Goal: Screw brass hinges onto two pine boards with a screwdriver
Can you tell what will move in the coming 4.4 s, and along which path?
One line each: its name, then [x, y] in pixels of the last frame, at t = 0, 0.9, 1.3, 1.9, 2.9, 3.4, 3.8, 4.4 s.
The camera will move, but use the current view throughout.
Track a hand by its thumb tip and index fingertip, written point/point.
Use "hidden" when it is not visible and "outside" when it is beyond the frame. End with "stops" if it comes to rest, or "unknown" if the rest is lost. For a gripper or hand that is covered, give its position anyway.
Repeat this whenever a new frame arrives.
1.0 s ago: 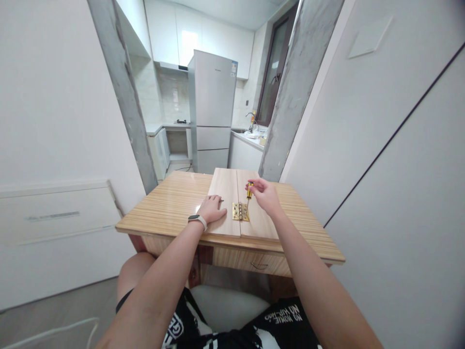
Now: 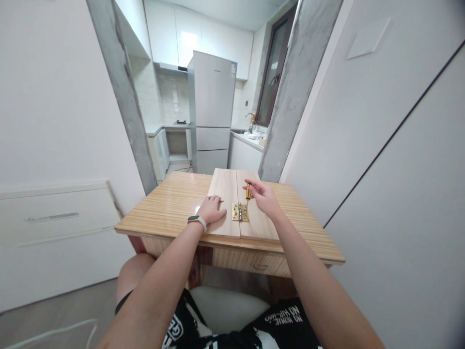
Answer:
right hand: [248, 187]/[245, 182] [247, 188]/[250, 184] [248, 187]/[254, 187] [247, 188]/[243, 183] [246, 187]/[249, 184] [246, 188]/[243, 183] [247, 187]/[246, 183] [245, 188]/[249, 186]

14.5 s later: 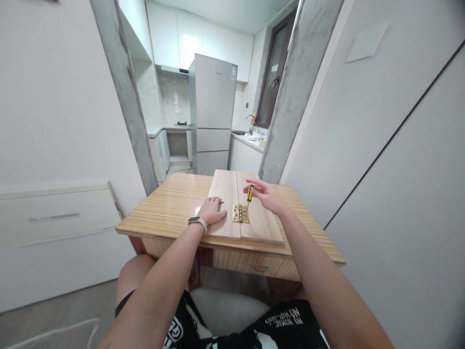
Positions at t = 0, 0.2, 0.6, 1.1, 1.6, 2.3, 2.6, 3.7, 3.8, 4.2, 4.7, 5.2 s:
yellow and black screwdriver: [249, 197] [249, 197] [250, 196] [249, 196] [250, 196] [249, 196] [250, 196] [271, 207] stops
small dark screw: [222, 203] [222, 203] [222, 203] [222, 203] [222, 203] [222, 203] [222, 203] [221, 203] [221, 204] [220, 205] [235, 211] [238, 211]
left hand: [225, 212]/[223, 202] [225, 211]/[223, 201] [225, 211]/[223, 201] [225, 211]/[223, 202] [226, 211]/[223, 202] [226, 211]/[223, 202] [225, 211]/[223, 202] [218, 205]/[220, 205] [218, 205]/[219, 205] [218, 204]/[220, 206] [233, 213]/[235, 214] [234, 214]/[236, 217]
right hand: [249, 190]/[245, 184] [249, 190]/[247, 187] [248, 190]/[247, 186] [246, 190]/[246, 186] [247, 190]/[247, 187] [246, 190]/[246, 182] [249, 189]/[247, 183] [275, 195]/[274, 194] [276, 196]/[274, 194] [274, 198]/[271, 195] stops

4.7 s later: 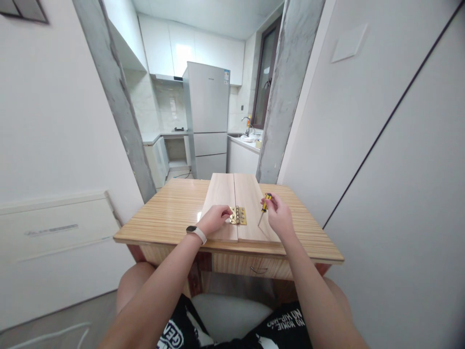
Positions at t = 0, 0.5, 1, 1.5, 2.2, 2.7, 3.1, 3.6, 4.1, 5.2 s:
yellow and black screwdriver: [264, 207] [263, 208] [264, 208] [260, 206] [239, 197] [237, 197] stops
right hand: [266, 199]/[264, 196] [265, 200]/[263, 195] [265, 200]/[264, 195] [261, 198]/[260, 192] [241, 189]/[242, 185] [238, 189]/[235, 183] [233, 190]/[232, 185] [232, 188]/[229, 183] [235, 189]/[233, 183] [233, 189]/[233, 183]

